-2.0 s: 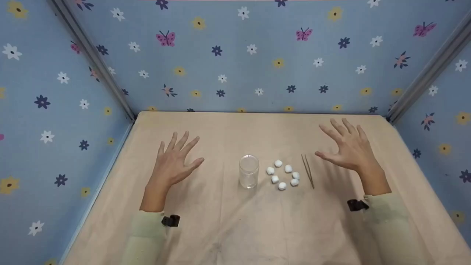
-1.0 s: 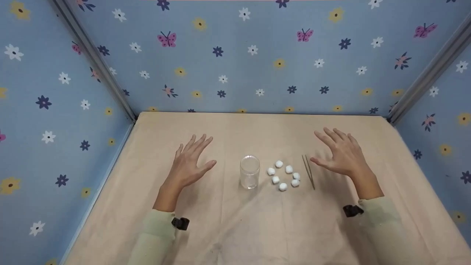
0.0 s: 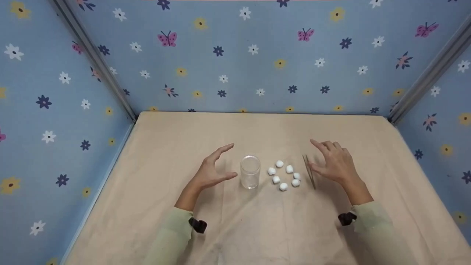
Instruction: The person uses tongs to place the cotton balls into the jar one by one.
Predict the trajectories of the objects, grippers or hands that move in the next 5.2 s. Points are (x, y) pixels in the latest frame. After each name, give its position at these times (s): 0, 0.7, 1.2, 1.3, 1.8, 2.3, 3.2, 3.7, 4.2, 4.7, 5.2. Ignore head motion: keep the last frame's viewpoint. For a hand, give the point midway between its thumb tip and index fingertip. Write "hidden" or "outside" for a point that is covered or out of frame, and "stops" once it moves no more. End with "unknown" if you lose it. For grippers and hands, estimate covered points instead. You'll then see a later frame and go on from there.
left hand: (229, 155) (238, 162) (241, 164) stops
right hand: (305, 149) (301, 156) (301, 160) (301, 161) (303, 163) (303, 165) (305, 166) (305, 166) (304, 165) stops

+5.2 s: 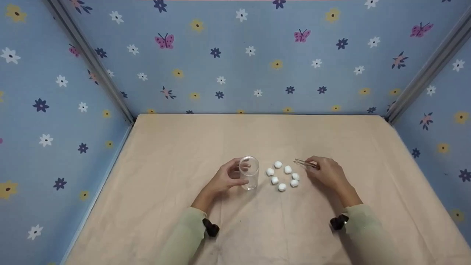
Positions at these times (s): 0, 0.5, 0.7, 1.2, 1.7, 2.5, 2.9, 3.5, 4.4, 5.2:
metal tweezers: (308, 164) (308, 165) (308, 164) (309, 164) (310, 158) (300, 161) (296, 162) (293, 164) (291, 166) (294, 162)
right hand: (301, 162) (302, 162) (302, 162) (303, 162) (305, 156) (296, 159) (291, 160) (288, 162) (286, 164) (289, 159)

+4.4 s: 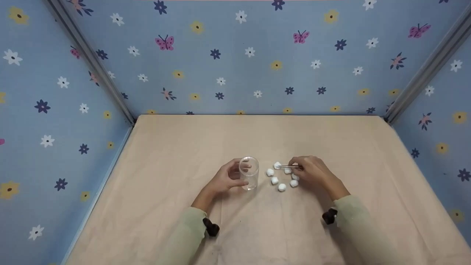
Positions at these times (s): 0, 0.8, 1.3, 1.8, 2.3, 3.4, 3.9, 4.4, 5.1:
metal tweezers: (291, 166) (293, 162) (296, 157) (294, 155) (290, 153) (281, 153) (274, 156) (269, 159) (268, 161)
white cotton ball: (277, 165) (278, 160) (281, 154) (278, 152) (274, 150) (264, 151) (257, 154) (251, 157) (248, 182)
right hand: (286, 164) (288, 159) (292, 154) (289, 152) (286, 149) (277, 151) (271, 154) (265, 157) (263, 159)

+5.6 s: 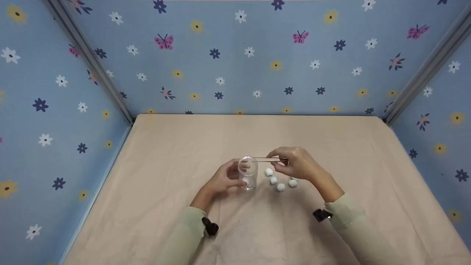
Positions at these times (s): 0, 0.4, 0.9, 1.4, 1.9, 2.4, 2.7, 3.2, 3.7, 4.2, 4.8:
metal tweezers: (269, 160) (274, 156) (279, 154) (285, 152) (288, 154) (288, 157) (287, 159) (285, 164) (282, 169) stops
right hand: (265, 157) (271, 154) (277, 152) (282, 150) (283, 152) (283, 155) (282, 158) (280, 162) (279, 167) stops

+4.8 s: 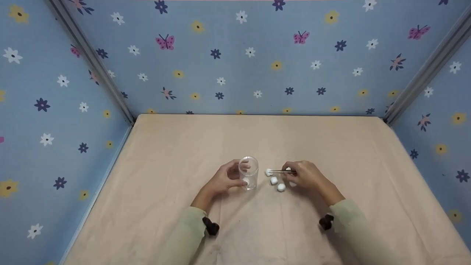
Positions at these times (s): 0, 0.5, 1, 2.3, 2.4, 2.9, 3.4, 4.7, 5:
metal tweezers: (283, 172) (283, 171) (283, 171) (289, 157) (289, 155) (290, 153) (288, 153) (282, 153) (278, 154)
white cotton ball: (269, 172) (268, 172) (268, 171) (273, 155) (273, 153) (274, 152) (272, 151) (265, 151) (261, 153)
right hand: (279, 170) (279, 170) (279, 169) (284, 154) (284, 152) (286, 151) (284, 151) (278, 151) (275, 151)

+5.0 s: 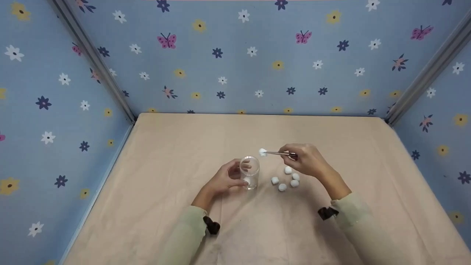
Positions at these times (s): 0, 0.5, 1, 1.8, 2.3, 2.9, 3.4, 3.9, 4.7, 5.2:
metal tweezers: (280, 154) (275, 156) (271, 159) (269, 160) (270, 159) (275, 159) (280, 160) (288, 160) (290, 164) (289, 169)
white cotton ball: (263, 152) (258, 156) (253, 158) hidden hidden hidden hidden hidden hidden hidden
right hand: (276, 151) (272, 154) (267, 156) (266, 158) (267, 157) (271, 157) (277, 158) (285, 158) (286, 162) (284, 166)

